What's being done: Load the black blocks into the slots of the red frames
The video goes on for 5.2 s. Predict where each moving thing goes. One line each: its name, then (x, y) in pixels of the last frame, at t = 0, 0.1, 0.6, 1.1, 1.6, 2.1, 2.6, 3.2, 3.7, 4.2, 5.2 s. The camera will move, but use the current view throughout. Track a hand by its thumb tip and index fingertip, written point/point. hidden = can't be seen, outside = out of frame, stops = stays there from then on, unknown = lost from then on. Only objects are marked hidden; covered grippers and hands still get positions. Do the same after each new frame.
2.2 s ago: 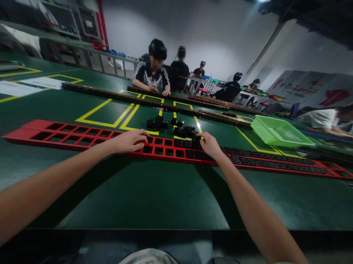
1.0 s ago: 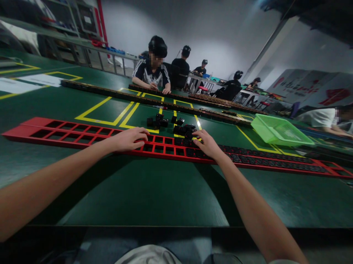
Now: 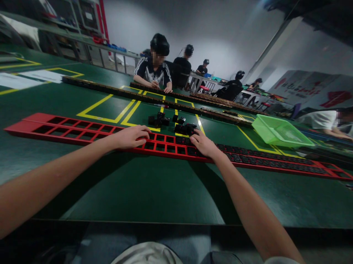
small black block: hidden (194, 135) (196, 136) (187, 150) (188, 149) (183, 146) (182, 146) (186, 150) (182, 149) (183, 148) (184, 151)
right hand: (190, 138)/(189, 141) (191, 137)/(190, 141) (196, 136)/(192, 131) (182, 154)/(180, 149) (180, 151)/(183, 150) (181, 151)/(185, 151) (182, 152)/(184, 151) (179, 152)/(183, 153) stops

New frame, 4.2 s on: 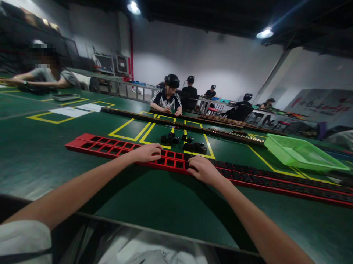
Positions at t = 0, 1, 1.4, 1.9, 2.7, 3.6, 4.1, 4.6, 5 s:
small black block: (164, 139) (164, 139) (162, 141) (170, 145) (164, 152) stops
left hand: (161, 159)/(158, 160) (161, 158)/(158, 160) (166, 146)/(166, 143) (172, 149)/(171, 146) (168, 157)/(169, 151) (161, 154)/(167, 150) (161, 154)/(167, 150) (162, 151)/(166, 152) (162, 151)/(166, 152)

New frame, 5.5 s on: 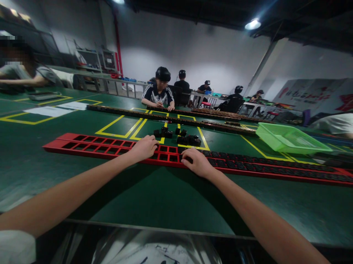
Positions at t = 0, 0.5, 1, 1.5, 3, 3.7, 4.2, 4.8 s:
small black block: (197, 142) (197, 142) (193, 141) (185, 141) (175, 150) (163, 150) (162, 154) (162, 156)
left hand: (157, 144)/(159, 145) (156, 145)/(158, 145) (156, 145)/(159, 145) (156, 145)/(158, 144) (164, 165)/(176, 158) (163, 154)/(168, 147) (163, 157)/(168, 151) (163, 159)/(166, 155)
right hand: (182, 161)/(182, 162) (198, 139)/(200, 136) (193, 137)/(189, 134) (182, 144)/(184, 138) (178, 149)/(175, 147) (179, 147)/(177, 146) (195, 138)/(194, 139) (190, 145)/(188, 146)

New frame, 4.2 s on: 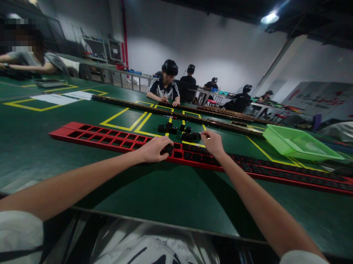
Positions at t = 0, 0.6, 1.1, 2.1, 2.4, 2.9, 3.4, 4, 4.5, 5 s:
small black block: hidden hidden hidden hidden hidden (195, 137) (200, 138) (194, 137) (181, 140) (181, 142)
left hand: (168, 153)/(173, 147) (168, 154)/(171, 151) (168, 154)/(167, 151) (170, 153)/(170, 150) (170, 152)/(172, 151) (171, 153)/(172, 151) (170, 153)/(172, 150) (170, 154)/(172, 150) (167, 144)/(168, 145) (162, 142)/(164, 142)
right hand: (201, 135)/(200, 136) (196, 143)/(193, 143) (195, 143)/(193, 146) (193, 144)/(190, 139) (193, 144)/(191, 140) (193, 143)/(190, 142) (198, 142)/(196, 135) (197, 138)/(189, 135) (179, 145)/(177, 135) (178, 148)/(177, 141)

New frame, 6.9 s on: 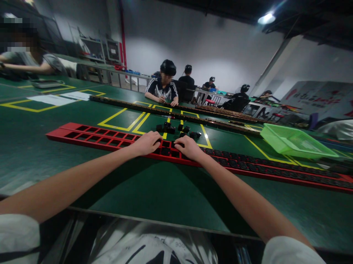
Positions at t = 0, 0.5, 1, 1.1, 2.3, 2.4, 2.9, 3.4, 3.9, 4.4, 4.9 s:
small black block: (159, 128) (159, 128) (161, 127) (162, 127) (147, 140) stops

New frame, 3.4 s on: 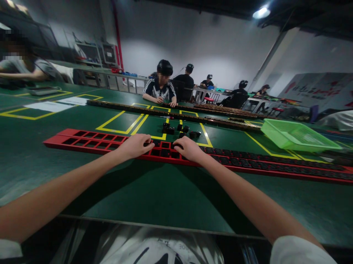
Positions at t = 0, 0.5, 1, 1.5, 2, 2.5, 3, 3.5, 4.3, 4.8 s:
left hand: (154, 144)/(147, 146) (155, 145)/(147, 148) (152, 138)/(147, 142) (151, 142)/(152, 140) (153, 143)/(159, 143) stops
right hand: (175, 147)/(172, 146) (175, 147)/(172, 146) (175, 147)/(172, 146) (175, 147)/(172, 146) (175, 147)/(172, 147) (174, 147)/(172, 148) (184, 139)/(183, 137) (182, 142)/(180, 139) (186, 140)/(184, 135) (187, 140)/(185, 131)

